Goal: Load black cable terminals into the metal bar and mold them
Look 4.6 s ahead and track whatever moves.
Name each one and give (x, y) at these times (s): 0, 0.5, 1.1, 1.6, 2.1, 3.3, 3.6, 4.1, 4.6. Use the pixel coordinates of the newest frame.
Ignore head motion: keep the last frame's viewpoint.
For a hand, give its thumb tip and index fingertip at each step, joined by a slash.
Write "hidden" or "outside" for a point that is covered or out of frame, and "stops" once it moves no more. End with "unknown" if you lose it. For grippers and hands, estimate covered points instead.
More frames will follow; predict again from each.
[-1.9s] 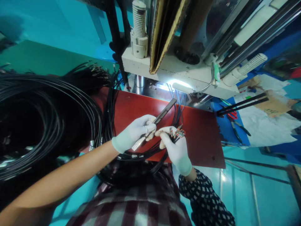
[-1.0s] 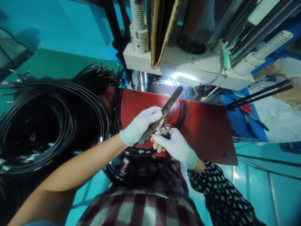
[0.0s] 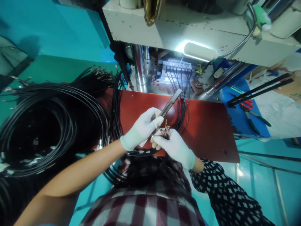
long metal fixture bar: (162, 116) (155, 110) (156, 112) (157, 116) (154, 111) (155, 115) (156, 115) (159, 114) (156, 114)
black cable bundle with terminals: (164, 161) (166, 157) (164, 156) (165, 158) (164, 154) (163, 158) stops
left hand: (165, 116)/(161, 119) (158, 112)/(156, 115) (157, 112)/(157, 117) (159, 114)/(157, 119) (157, 112)/(155, 114) (157, 113)/(155, 119) (157, 114)/(158, 119) (161, 119)/(159, 117) (157, 114)/(156, 118)
right hand: (153, 137)/(153, 144) (161, 135)/(164, 134) (160, 135)/(159, 130) (153, 130)/(159, 137) (157, 128)/(159, 128) (157, 126)/(157, 131) (154, 125)/(156, 131) (155, 125)/(159, 134) (163, 121)/(160, 130)

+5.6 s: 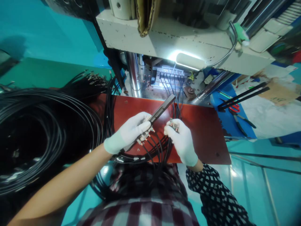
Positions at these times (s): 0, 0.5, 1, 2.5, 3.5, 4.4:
long metal fixture bar: (151, 121) (153, 126) (149, 121) (150, 126) (152, 127) (150, 126)
left hand: (152, 124)/(151, 125) (154, 129)/(162, 120) (150, 126)/(157, 112) (151, 128)/(161, 118) (154, 133)/(161, 119) (149, 129)/(158, 118)
right hand: (164, 127)/(166, 126) (158, 128)/(159, 140) (164, 139)/(165, 130) (159, 127)/(162, 132) (163, 129)/(162, 132) (165, 125)/(167, 138)

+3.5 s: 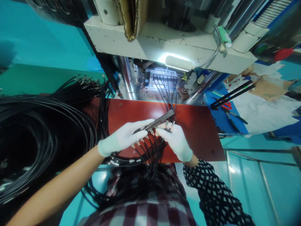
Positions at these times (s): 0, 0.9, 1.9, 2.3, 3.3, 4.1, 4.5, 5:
left hand: (148, 134)/(155, 120) (143, 131)/(152, 119) (142, 129)/(151, 118) (144, 132)/(152, 117) (145, 132)/(152, 119) (146, 131)/(154, 118) stops
right hand: (157, 129)/(156, 133) (158, 125)/(161, 138) (162, 121)/(165, 132) (162, 119)/(164, 130) (161, 127)/(163, 124) (153, 132)/(155, 134) (150, 134)/(152, 133) (145, 138)/(146, 142)

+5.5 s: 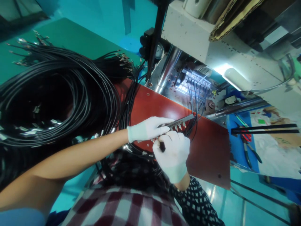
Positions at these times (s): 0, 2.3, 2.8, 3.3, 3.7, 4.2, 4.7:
long metal fixture bar: (166, 127) (191, 128) (191, 128) (191, 128) (191, 128) (191, 128) (192, 131)
black cable bundle with terminals: (158, 169) (190, 156) (190, 156) (190, 156) (190, 156) (190, 156) (185, 164)
black cable bundle with molded ends: (195, 110) (191, 123) (204, 129) hidden (168, 116) (147, 135) (151, 135)
long metal fixture bar: (198, 78) hidden hidden hidden (179, 105) (185, 110) (185, 110)
left hand: (171, 130)/(177, 125) (200, 104)/(202, 108) (214, 106)/(211, 111) (222, 116)/(197, 139) (159, 71)/(154, 65) (152, 113)/(159, 106) (188, 126)/(185, 123)

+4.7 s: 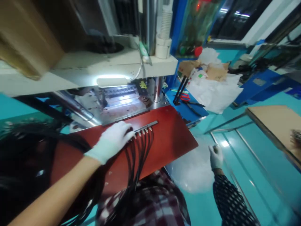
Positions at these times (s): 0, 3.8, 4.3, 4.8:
black cable bundle with terminals: (135, 168) (120, 128) (121, 129) (124, 130)
left hand: (131, 131)/(130, 129) (120, 93)/(119, 93) (124, 94)/(122, 93) (115, 98)/(118, 96)
right hand: (208, 143)/(210, 144) (139, 91)/(139, 93) unknown

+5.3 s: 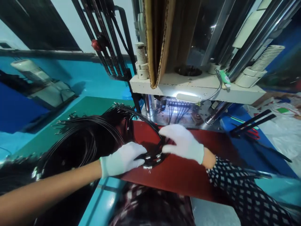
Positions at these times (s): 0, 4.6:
black cable bundle with terminals: (170, 123) (170, 142)
left hand: (144, 161)/(144, 157) (173, 105)/(172, 106)
right hand: (163, 148)/(161, 132) (194, 109)/(192, 109)

